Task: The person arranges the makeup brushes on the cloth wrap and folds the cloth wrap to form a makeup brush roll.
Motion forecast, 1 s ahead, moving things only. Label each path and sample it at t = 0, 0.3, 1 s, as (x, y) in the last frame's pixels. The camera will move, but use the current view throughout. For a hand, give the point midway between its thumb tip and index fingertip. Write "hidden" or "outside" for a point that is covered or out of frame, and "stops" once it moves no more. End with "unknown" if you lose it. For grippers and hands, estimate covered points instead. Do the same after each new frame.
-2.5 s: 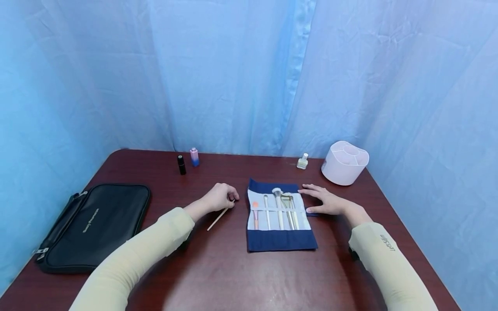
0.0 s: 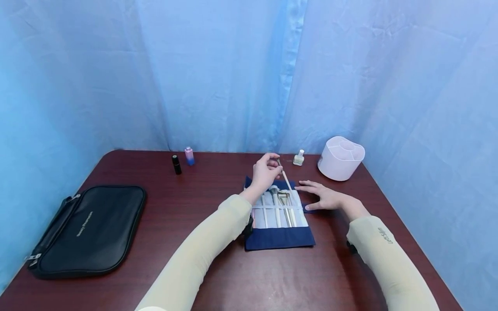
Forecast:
thin cream-handled makeup brush: (285, 176) (286, 180) (290, 185)

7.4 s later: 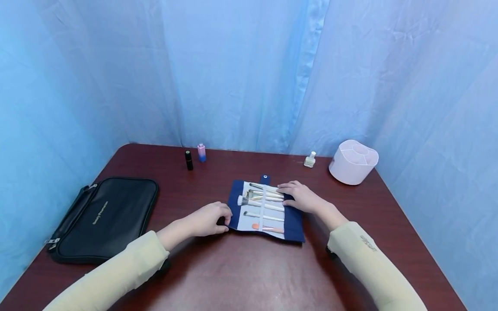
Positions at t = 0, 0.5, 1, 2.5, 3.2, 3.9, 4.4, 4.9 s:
navy blue cloth brush wrap: (266, 211) (259, 208) (256, 208) (254, 201) (253, 202) (254, 207) (253, 209) (253, 204)
left hand: (231, 226) (226, 229) (225, 226) (227, 201) (234, 206) (232, 214) (229, 206) (229, 194)
right hand: (283, 196) (274, 193) (272, 193) (283, 204) (280, 206) (282, 217) (284, 208) (281, 198)

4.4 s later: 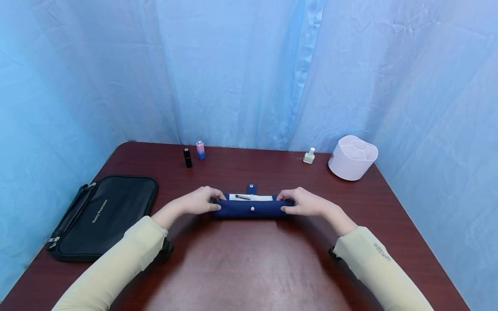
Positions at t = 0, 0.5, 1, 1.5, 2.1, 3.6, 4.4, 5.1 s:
left hand: (228, 204) (228, 191) (229, 194) (242, 202) stops
right hand: (283, 205) (280, 195) (280, 195) (278, 194) (258, 184) (255, 194) (257, 202) (257, 202)

